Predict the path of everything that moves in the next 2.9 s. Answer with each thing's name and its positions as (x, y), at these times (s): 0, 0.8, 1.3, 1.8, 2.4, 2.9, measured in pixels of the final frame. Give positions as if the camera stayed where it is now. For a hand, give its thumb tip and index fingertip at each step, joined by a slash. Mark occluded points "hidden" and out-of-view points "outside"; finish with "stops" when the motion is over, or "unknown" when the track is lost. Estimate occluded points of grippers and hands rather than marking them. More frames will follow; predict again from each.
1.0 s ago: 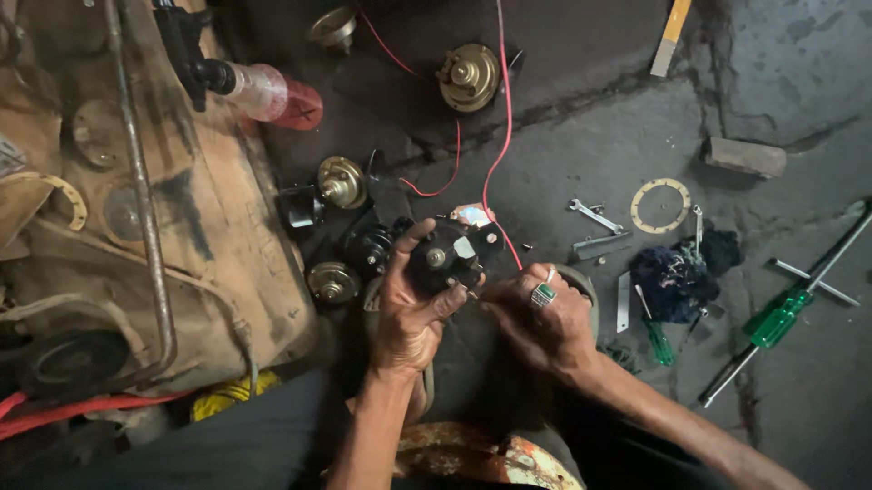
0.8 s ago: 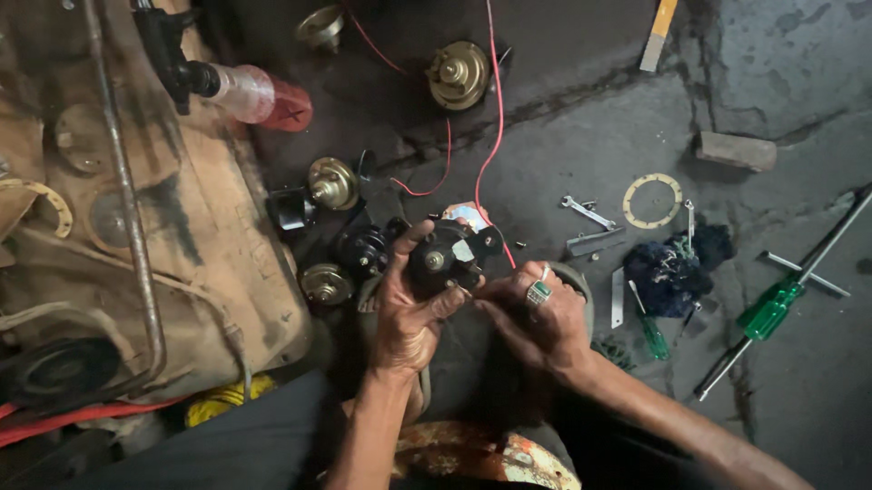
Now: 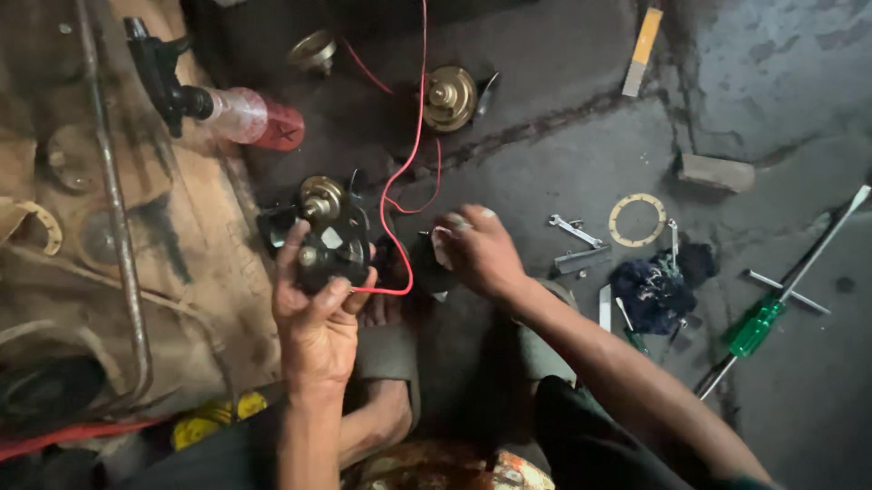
black round horn with metal bracket: (324, 257) (360, 253) (373, 253) (375, 255) (380, 257) (382, 257)
pinkish-red wire lead: (410, 158) (417, 135) (424, 138) (420, 144) stops
thin red wire lead: (439, 154) (318, 155) (344, 138) (345, 143) stops
left hand: (348, 288)/(308, 225) (386, 283)/(338, 210) (402, 284)/(353, 213) (406, 284)/(361, 216) stops
right hand: (448, 229)/(442, 218) (462, 252)/(457, 241) (454, 271)/(434, 262) stops

